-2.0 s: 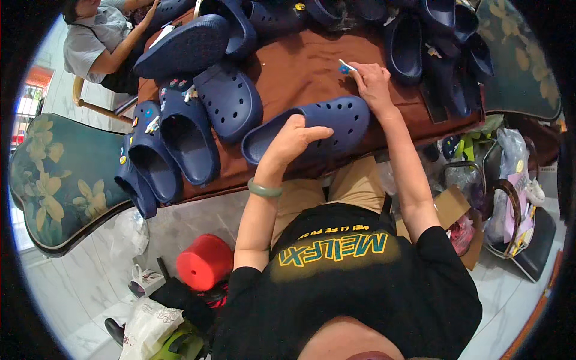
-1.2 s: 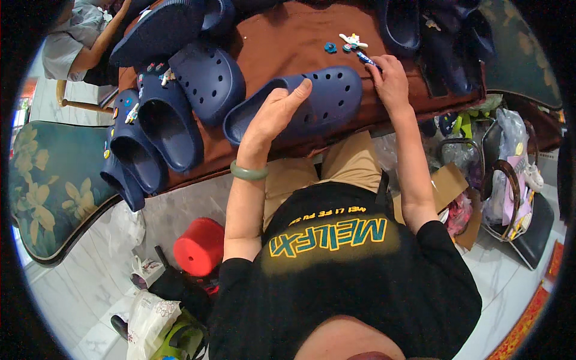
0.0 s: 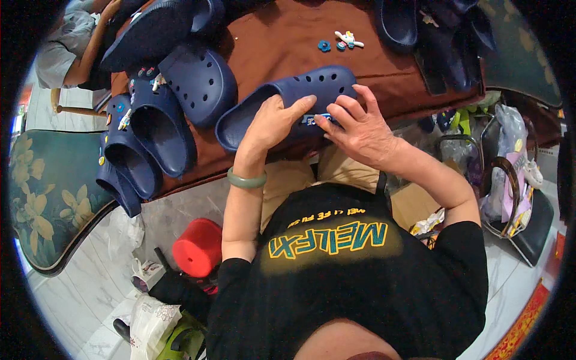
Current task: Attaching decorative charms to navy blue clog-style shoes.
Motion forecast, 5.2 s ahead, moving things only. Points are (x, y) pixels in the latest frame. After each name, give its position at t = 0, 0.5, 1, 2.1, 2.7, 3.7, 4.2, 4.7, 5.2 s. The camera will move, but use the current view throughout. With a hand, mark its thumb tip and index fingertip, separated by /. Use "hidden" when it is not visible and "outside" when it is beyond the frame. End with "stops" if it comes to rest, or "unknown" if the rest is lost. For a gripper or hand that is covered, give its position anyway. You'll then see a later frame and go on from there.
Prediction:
white rabbit charm: (349, 40) (349, 40) (345, 31) (317, 80) (315, 79) (317, 77) (301, 75) (304, 79) (306, 73)
left hand: (308, 95)/(308, 103) (317, 120)/(315, 106) (317, 123)/(313, 101) (314, 124)/(306, 116) (305, 97)/(313, 92) (303, 97)/(309, 90) (301, 96)/(307, 90) (304, 101)/(306, 93) (298, 94)/(302, 86)
right hand: (335, 134)/(321, 117) (345, 87)/(340, 80) (352, 41)/(350, 30) (339, 105)/(335, 92) (327, 80)/(330, 70) (323, 86)/(315, 62) (320, 77)/(309, 66) (328, 89)/(309, 77) (361, 36)/(359, 33)

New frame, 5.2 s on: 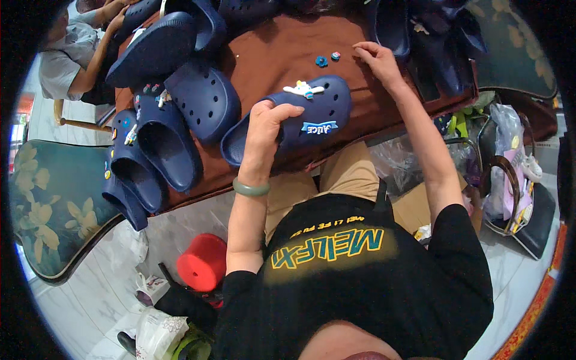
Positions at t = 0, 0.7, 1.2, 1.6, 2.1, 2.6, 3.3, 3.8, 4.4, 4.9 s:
white rabbit charm: (303, 89) (295, 86) stops
small round pink and blue charm: (336, 56) (334, 78) (327, 89) stops
blue flower charm: (321, 61) (321, 61) (321, 61) (321, 61) (321, 61) (318, 60) (327, 105) (323, 106) (318, 107) (317, 106)
left hand: (296, 110)/(300, 102) (290, 105)/(294, 97) (294, 104)/(298, 97) (294, 102)/(298, 96) (294, 104)/(298, 96) (295, 104)/(298, 96) (294, 103)/(298, 98) (309, 115)/(305, 98) (306, 114)/(304, 103) (310, 121)/(310, 104)
right hand: (353, 50)/(351, 46) (336, 88)/(337, 77) (339, 105)/(331, 90) (337, 106)/(326, 89) (340, 99)/(332, 87) (320, 60)/(320, 54) (335, 110)/(331, 100) (328, 120)/(325, 114) (320, 110)/(324, 72) (318, 109)/(321, 73)

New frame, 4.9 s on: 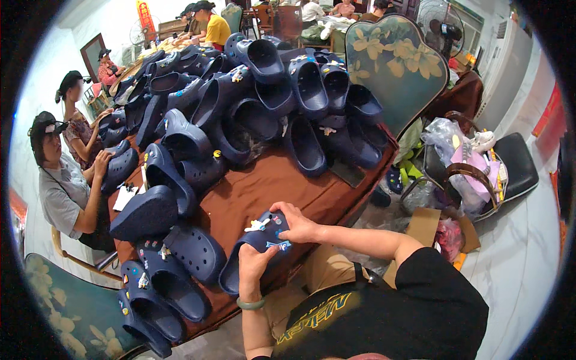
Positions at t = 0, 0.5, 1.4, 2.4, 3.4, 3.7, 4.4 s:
navy clog with Alice decoration: (255, 249) (257, 247) (256, 250) (258, 248) (270, 237) (273, 213) (201, 109)
blue Alice banner charm: (280, 246) (280, 246) (284, 243) (278, 249) (274, 218) (278, 184) hidden
white rabbit charm: (257, 225) (257, 225) (256, 221) (256, 229) (248, 233) (251, 197) hidden
small round pink and blue charm: (277, 220) (277, 219) (278, 217) (277, 222) (246, 210) (250, 175) hidden
blue flower charm: (279, 233) (281, 232) hidden (280, 236) (263, 210) (266, 176) hidden
left hand: (277, 246)/(273, 235) (275, 247)/(272, 232) (274, 244)/(268, 227) (276, 251)/(266, 245) (302, 259)/(293, 243) (256, 261)/(246, 253) (259, 255)/(257, 253)
right hand: (281, 235)/(273, 209) (283, 238)/(280, 229) (279, 234)/(272, 210) (283, 238)/(282, 208) (295, 267)/(293, 228) (301, 233)/(298, 200) (212, 126)/(224, 108)

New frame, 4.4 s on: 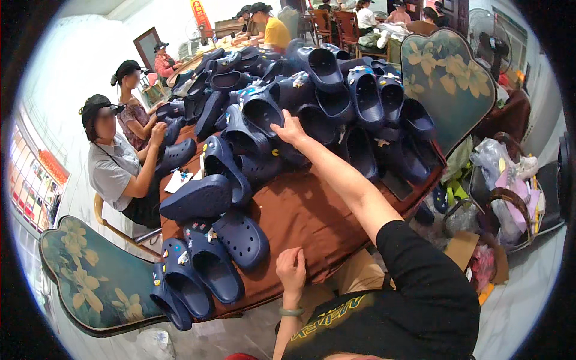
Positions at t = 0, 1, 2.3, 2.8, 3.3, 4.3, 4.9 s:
navy clog with assorted charms: (365, 95) (370, 94) (302, 246) (301, 247) (299, 246) (300, 242) (301, 249)
left hand: (301, 251)/(299, 249) (299, 250)/(298, 248) (312, 231)/(318, 227) (316, 233)/(320, 224) (317, 235)/(318, 225) (317, 233)/(321, 225) (299, 230)/(304, 233)
right hand: (271, 125)/(283, 110) (384, 112)/(385, 114) (321, 216)/(311, 204) (318, 213)/(316, 209) (313, 212)/(324, 208) (317, 206)/(317, 202) (297, 226)/(291, 227)

